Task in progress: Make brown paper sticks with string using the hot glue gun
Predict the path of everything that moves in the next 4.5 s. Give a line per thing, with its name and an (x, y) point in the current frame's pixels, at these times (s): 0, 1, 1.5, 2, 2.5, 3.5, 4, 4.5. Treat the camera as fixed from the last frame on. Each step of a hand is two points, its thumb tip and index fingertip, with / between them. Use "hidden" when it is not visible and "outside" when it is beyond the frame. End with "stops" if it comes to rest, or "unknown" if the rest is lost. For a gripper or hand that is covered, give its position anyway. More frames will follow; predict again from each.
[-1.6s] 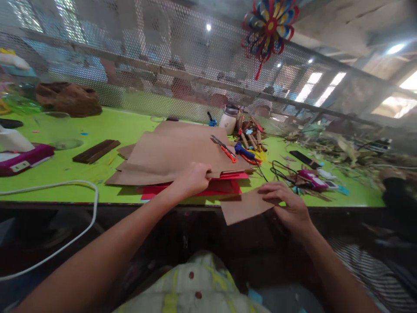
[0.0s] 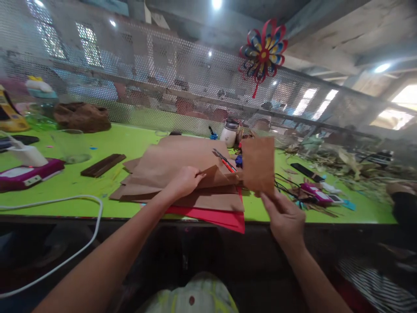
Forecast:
large brown paper sheet: (177, 161) (181, 157) (186, 153) (186, 153) (180, 158) (186, 158) (186, 164) (192, 163)
small brown paper piece: (258, 164) (269, 199) (270, 188) (201, 196) hidden hidden hidden hidden
left hand: (205, 174)/(202, 180) (192, 176)/(188, 179) (194, 171)/(187, 176) (194, 170)/(188, 177) (193, 183)/(196, 184) (180, 178)/(185, 179) (178, 190)/(184, 194) (141, 185)/(152, 183)
right hand: (266, 196)/(264, 192) (272, 209)/(271, 207) (271, 204)/(271, 199) (222, 197)/(214, 199) (231, 194)/(220, 186) (228, 191)/(224, 180) (242, 192)/(234, 191) (248, 188)/(243, 190)

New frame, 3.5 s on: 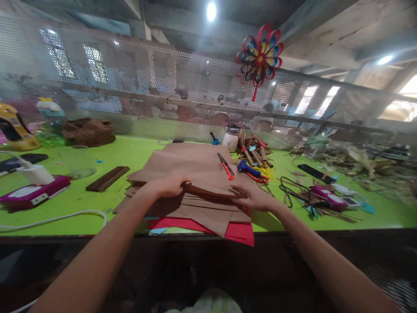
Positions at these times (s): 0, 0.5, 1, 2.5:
large brown paper sheet: (189, 167) (190, 173) (195, 172) (193, 193)
left hand: (184, 188)/(189, 189) (183, 201)/(189, 204) (146, 197)/(157, 194) (148, 217)/(155, 211)
right hand: (234, 199)/(229, 188) (249, 200)/(241, 199) (255, 195)/(250, 198) (256, 209)/(250, 204)

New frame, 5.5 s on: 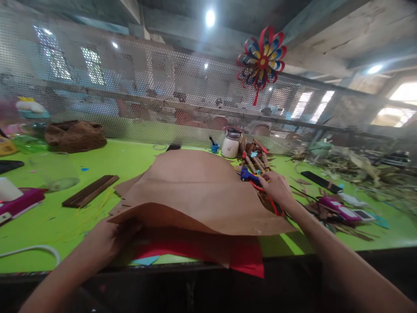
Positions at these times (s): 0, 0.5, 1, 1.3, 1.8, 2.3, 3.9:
large brown paper sheet: (195, 193) (191, 205) (195, 192) (200, 187) (198, 183) (193, 187) (186, 193)
left hand: (143, 221)/(147, 213) (130, 237)/(142, 224) (143, 203)/(148, 200) (150, 192)/(152, 191) (148, 188)/(145, 192) (145, 191)/(138, 196) unknown

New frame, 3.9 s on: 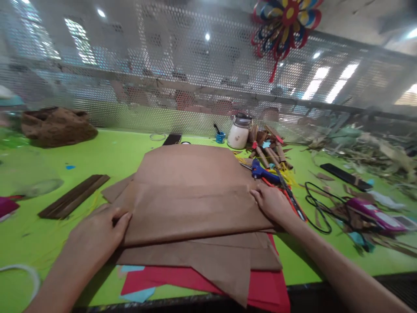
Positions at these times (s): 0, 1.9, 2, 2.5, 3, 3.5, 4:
right hand: (254, 191)/(259, 196) (253, 188)/(257, 192) (253, 189)/(257, 192) (253, 189)/(256, 192) (251, 187)/(257, 191) (251, 185)/(256, 188) (250, 185)/(256, 186)

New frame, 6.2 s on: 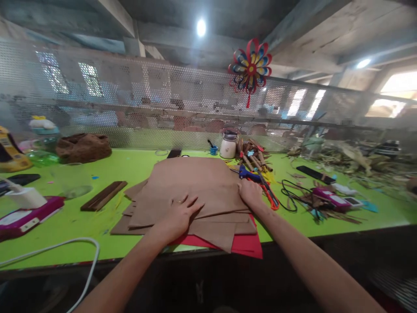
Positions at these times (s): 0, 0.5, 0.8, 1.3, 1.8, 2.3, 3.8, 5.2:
left hand: (186, 212)/(202, 203) (192, 212)/(204, 205) (200, 214)/(204, 205) (198, 216)/(204, 205) (202, 215)/(202, 216) (180, 251)/(179, 224) (201, 202)/(203, 194) (221, 193)/(212, 191)

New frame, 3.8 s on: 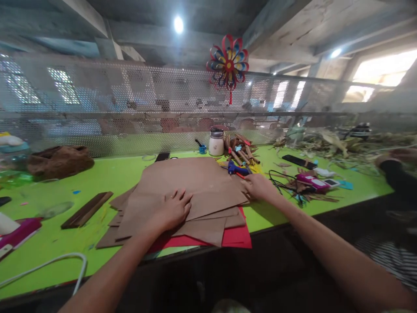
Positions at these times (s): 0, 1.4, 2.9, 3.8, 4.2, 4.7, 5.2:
orange and black utility knife: hidden (260, 192) (256, 202) (247, 211) (239, 213) (239, 214) (231, 216)
left hand: (190, 203)/(193, 196) (210, 192)/(202, 191) (219, 195)/(211, 190) (218, 196)/(210, 191) (216, 195)/(208, 191) (211, 197)/(208, 195) (197, 203)/(201, 200)
right hand: (241, 183)/(245, 185) (265, 196)/(256, 192) (261, 207)/(254, 202) (254, 215)/(247, 209) (246, 218)/(241, 211) (248, 217)/(245, 212) (238, 217)/(232, 210)

